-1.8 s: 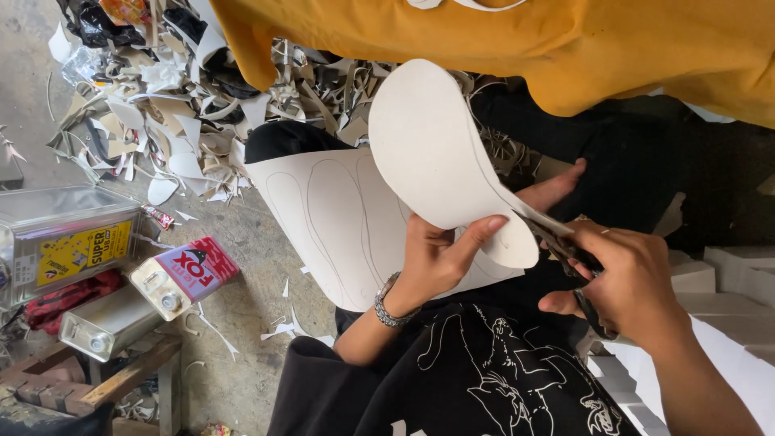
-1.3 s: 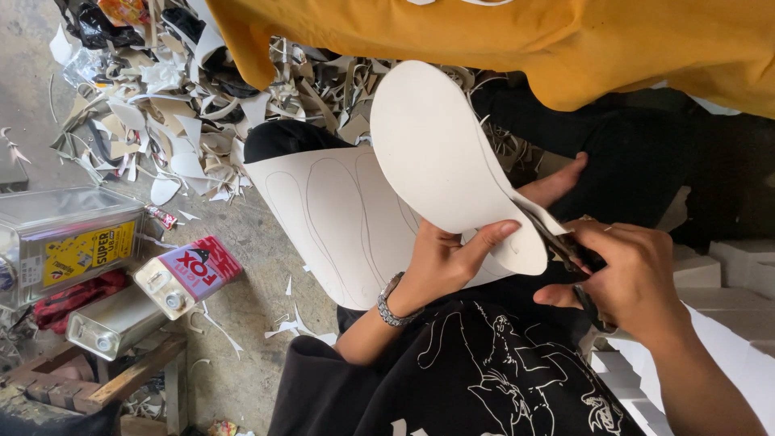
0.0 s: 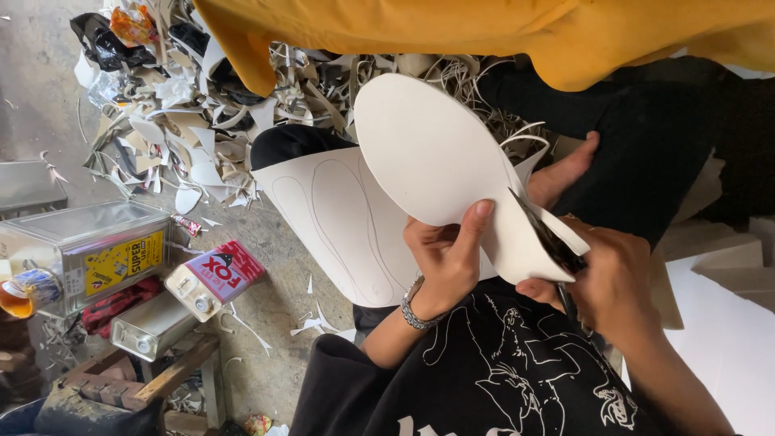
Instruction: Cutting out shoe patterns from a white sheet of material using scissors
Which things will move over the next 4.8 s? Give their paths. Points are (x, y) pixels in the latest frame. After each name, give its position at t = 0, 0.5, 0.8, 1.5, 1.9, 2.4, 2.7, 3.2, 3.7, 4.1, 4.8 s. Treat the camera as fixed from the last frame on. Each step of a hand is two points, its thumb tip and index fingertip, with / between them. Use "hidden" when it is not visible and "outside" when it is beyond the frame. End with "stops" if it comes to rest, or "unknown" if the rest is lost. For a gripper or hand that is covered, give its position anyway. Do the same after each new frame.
black-handled metal scissors: (557, 252) (556, 256) (557, 254) (562, 255) (573, 250) (629, 166) (577, 160) (567, 165) (574, 164) (586, 191) (533, 287)
white cut-out insole: (448, 172) (455, 179) (463, 179) (472, 181) (483, 182) (414, 91) outside outside hidden hidden hidden
large white sheet with traced insole outlines: (345, 224) (345, 224) (345, 224) (345, 224) (345, 224) (345, 224) (345, 224) (345, 224) (345, 224) (385, 197) (392, 192)
left hand: (485, 205)/(482, 223) (500, 217)/(499, 218) (506, 222)/(503, 214) (513, 228)/(513, 217) (523, 233)/(522, 221) (430, 119)/(432, 114) outside outside (437, 297)/(469, 295) (461, 231)/(457, 217) (478, 234)/(450, 213)
right hand: (508, 289)/(545, 245) (510, 292)/(543, 228) (544, 244)/(546, 213) (512, 289)/(552, 245) (520, 291)/(556, 251) (607, 160)/(593, 162) (556, 167)/(556, 162) (550, 171)/(554, 166) (556, 166)/(559, 163) (568, 198)/(558, 194) (534, 300)/(516, 302)

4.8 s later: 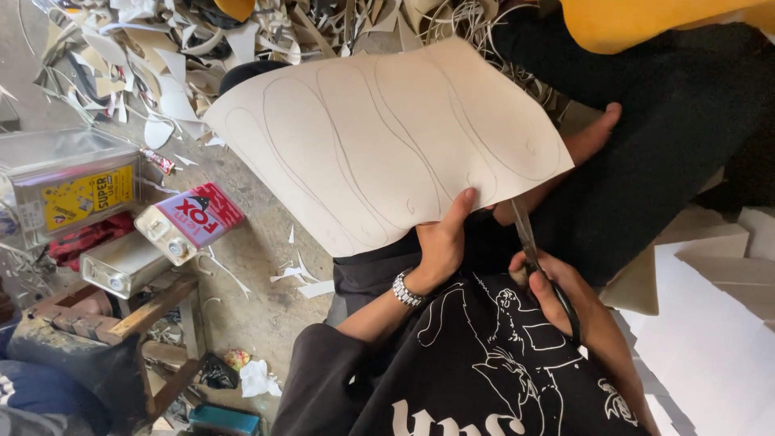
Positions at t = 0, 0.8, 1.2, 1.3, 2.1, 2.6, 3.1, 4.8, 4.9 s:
black-handled metal scissors: (533, 260) (534, 254) (534, 250) (535, 249) (544, 244) (534, 244) (527, 236) (525, 198) (525, 198)
large white sheet with traced insole outlines: (390, 143) (394, 149) (400, 153) (399, 154) (405, 154) (403, 159) (402, 157) (437, 163) (437, 163)
left hand: (482, 198)/(452, 172) (496, 198)/(504, 219) (503, 216)/(503, 242) (501, 213)/(504, 242) (499, 226)/(503, 245) (497, 228)/(491, 263) (503, 231)/(488, 260) (515, 266)/(493, 301) (515, 266)/(495, 301)
right hand: (534, 275)/(512, 274) (526, 273)/(518, 280) (524, 267)/(516, 274) (524, 267)/(518, 272) (532, 266)/(537, 269) (530, 248)/(533, 282) (523, 235)/(518, 274) (511, 193)/(508, 234) (510, 193)/(508, 234)

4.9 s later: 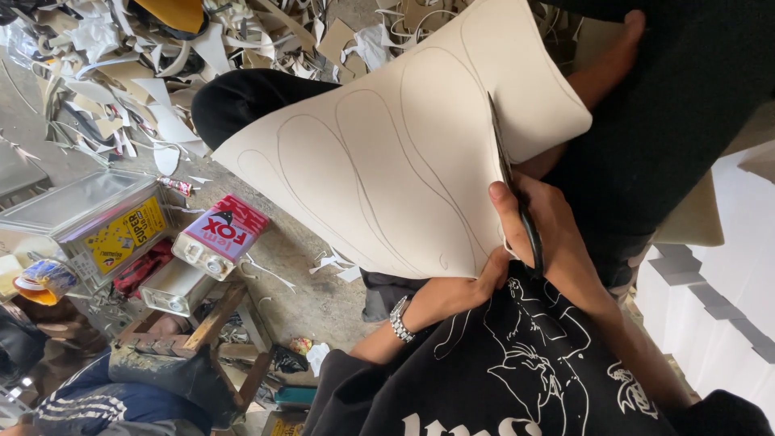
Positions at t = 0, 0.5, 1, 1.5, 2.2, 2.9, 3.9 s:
black-handled metal scissors: (507, 176) (511, 171) (515, 163) (518, 148) (525, 151) (527, 147) (512, 128)
large white sheet with traced insole outlines: (406, 157) (380, 168) (391, 180) (405, 183) (401, 178) (389, 186) (389, 204)
left hand: (511, 252)/(498, 290) (489, 362)/(493, 353) (479, 39)/(433, 2) (496, 4)/(477, 16) (496, 1)/(473, 10) (507, 10)/outside outside/(486, 16)
right hand: (487, 177)/(499, 217) (484, 193)/(513, 200) (539, 209)/(526, 171) (501, 192)/(514, 169) (541, 183)/(529, 163) (529, 168)/(531, 143) (506, 151)/(517, 118)

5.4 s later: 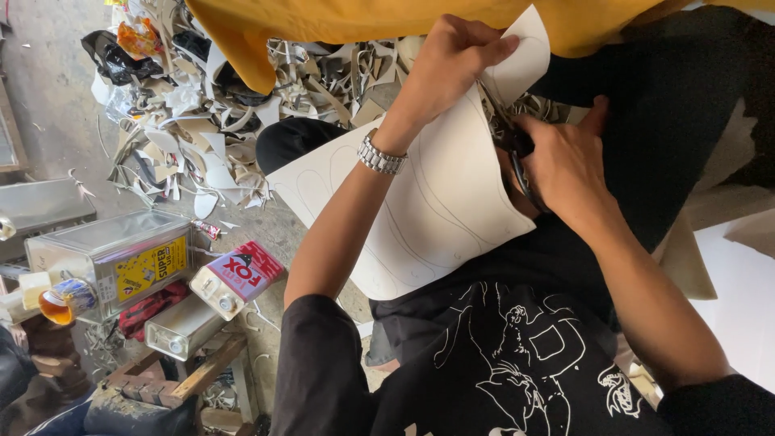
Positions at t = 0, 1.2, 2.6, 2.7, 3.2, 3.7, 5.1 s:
black-handled metal scissors: (507, 133) (702, 177) (558, 225) (580, 233) (617, 260) (636, 239) (586, 208)
large white sheet with traced insole outlines: (424, 200) (356, 208) stops
white strip with one traced insole outline: hidden (533, 169) (428, 213) (432, 204) (483, 242) (482, 255) (475, 223)
left hand: (510, 44)/(512, 56) (534, 161)/(523, 164) (424, 192)/(388, 161) (446, 212)/(447, 171) (519, 284)/(525, 249) (545, 292)/(548, 249) (519, 261)/(525, 219)
right hand: (521, 153)/(518, 125) (609, 230)/(619, 156) (583, 271)/(514, 242) (622, 281)/(525, 258) (708, 281)/(574, 306) (734, 232)/(617, 297) (609, 240)/(517, 227)

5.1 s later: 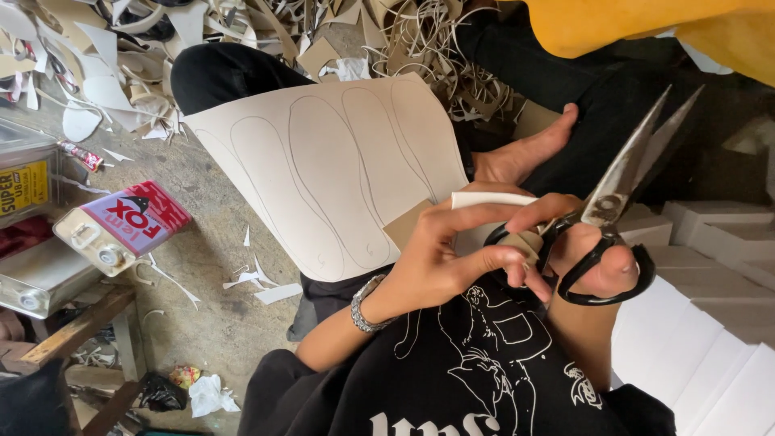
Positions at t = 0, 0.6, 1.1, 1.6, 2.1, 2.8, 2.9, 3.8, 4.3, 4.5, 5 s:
black-handled metal scissors: (601, 216) (565, 187) (566, 191) (572, 198) (568, 187) (569, 186) (561, 197) (507, 224) (511, 223) (509, 226) (518, 228)
white strip with one traced insole outline: (475, 212) (467, 201) (468, 202) (476, 209) (478, 210) (468, 198) (458, 200) (456, 192) (464, 193) (464, 199) (472, 200)
left hand: (520, 260)/(531, 216) (495, 221)/(496, 189) (498, 221)/(502, 194) (507, 233)/(512, 208) (510, 229)/(514, 214) (498, 270)/(500, 174) (467, 222)/(479, 165) (472, 181)/(426, 133) (481, 183)/(442, 136) (479, 179)/(462, 166) (493, 191)/(485, 196)
right hand: (626, 254)/(514, 222) (577, 221)/(505, 148) (581, 229)/(529, 133) (580, 241)/(508, 153) (555, 232)/(505, 155) (563, 231)/(500, 174) (552, 242)/(500, 190) (478, 281)/(486, 221) (481, 277)/(493, 225) (469, 275)/(496, 230) (472, 285)/(503, 229)

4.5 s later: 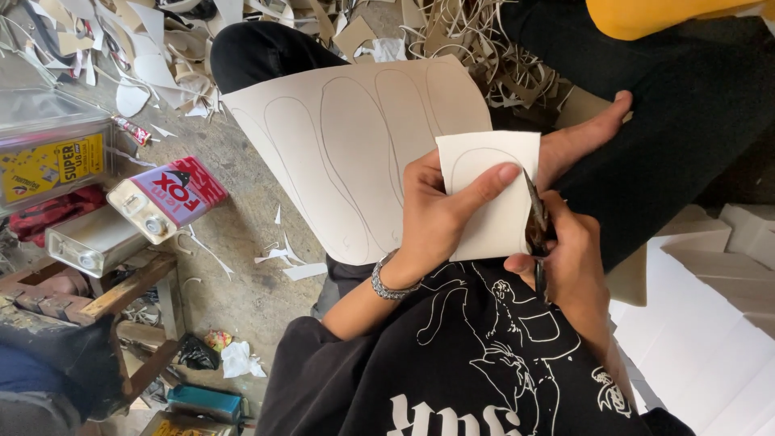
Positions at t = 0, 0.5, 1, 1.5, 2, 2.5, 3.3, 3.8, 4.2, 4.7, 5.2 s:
black-handled metal scissors: (538, 224) (546, 227) (557, 226) (569, 231) (588, 236) (593, 230) (578, 229) (583, 234) (580, 239) (581, 248) (600, 242)
white strip with one traced insole outline: (490, 194) (499, 195) (510, 202) (523, 208) (531, 213) (523, 209) (481, 189) (467, 193) (469, 198) (439, 209) (412, 188)
left hand: (509, 173)/(491, 159) (522, 187)/(514, 192) (529, 202)/(526, 198) (535, 220)/(536, 210) (543, 238)/(571, 219) (520, 240)/(535, 221) (569, 196)/(574, 202) (545, 218)/(567, 193) (556, 226)/(559, 217) (529, 220)/(536, 207) (534, 235)/(548, 217)
right hand: (490, 273)/(523, 227) (493, 283)/(530, 227) (512, 278)/(545, 200) (524, 289)/(557, 205) (539, 298)/(573, 222) (543, 295)/(574, 222) (528, 284)/(555, 234) (537, 296)/(559, 228) (540, 300)/(555, 237) (545, 314)/(558, 230) (545, 316)/(569, 208)

